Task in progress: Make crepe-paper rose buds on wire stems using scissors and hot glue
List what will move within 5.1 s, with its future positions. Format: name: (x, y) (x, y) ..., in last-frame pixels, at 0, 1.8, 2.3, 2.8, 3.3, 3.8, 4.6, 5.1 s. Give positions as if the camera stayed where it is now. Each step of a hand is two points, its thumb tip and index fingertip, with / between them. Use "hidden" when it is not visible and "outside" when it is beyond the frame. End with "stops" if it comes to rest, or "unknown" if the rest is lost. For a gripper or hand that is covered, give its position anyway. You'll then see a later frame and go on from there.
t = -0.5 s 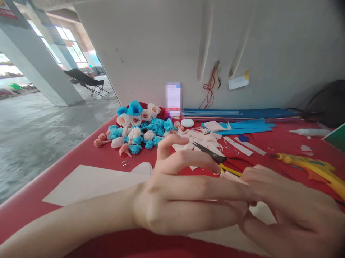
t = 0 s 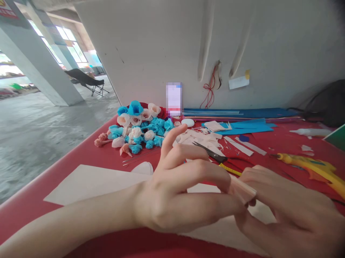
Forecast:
stack of pale pink crepe-paper petals: (244, 191) (244, 202) (248, 195) (248, 193) (239, 180) (235, 178) (231, 178) (230, 180)
left hand: (228, 182)/(240, 204) (234, 204)/(231, 204) (232, 198)/(235, 194) (227, 190)/(233, 192) (209, 179)/(226, 186) (218, 185)/(242, 189) (208, 182)/(240, 188) (213, 185)/(238, 189)
right hand: (237, 193)/(256, 218) (241, 202)/(260, 226) (240, 197)/(251, 220) (239, 188)/(250, 213) (242, 189)/(252, 207) (239, 185)/(246, 207) (238, 183)/(237, 200) (258, 188)/(248, 176)

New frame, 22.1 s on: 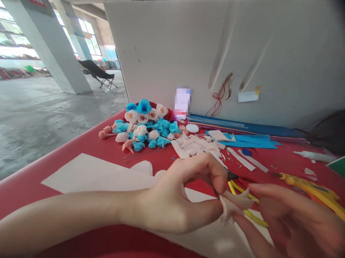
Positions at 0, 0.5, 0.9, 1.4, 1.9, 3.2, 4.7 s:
stack of pale pink crepe-paper petals: (234, 204) (239, 211) (223, 189) (224, 173) (214, 202) (202, 178) (180, 186)
left hand: (222, 206)/(219, 194) (231, 209)/(219, 188) (221, 196)/(214, 170) (220, 174)/(220, 187) (209, 211)/(206, 218) (172, 190)/(181, 189) (166, 193)/(178, 197)

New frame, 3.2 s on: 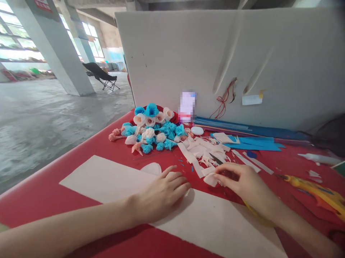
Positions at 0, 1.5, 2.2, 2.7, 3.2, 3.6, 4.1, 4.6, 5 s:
stack of pale pink crepe-paper petals: (211, 179) (190, 187) stops
left hand: (183, 191)/(191, 190) (178, 192)/(188, 196) (182, 197)/(192, 198) (181, 195)/(192, 198) (181, 194)/(191, 198) (181, 195)/(192, 199) (181, 196)/(191, 198) (181, 196)/(190, 198) (183, 200)/(187, 199)
right hand: (215, 173)/(214, 177) (186, 183)/(189, 186) (218, 190)/(227, 198) (248, 187)/(242, 178) (249, 181)/(248, 174) (233, 152)/(235, 149) (236, 148)/(236, 148) (226, 151)/(227, 149) (171, 159)/(173, 155)

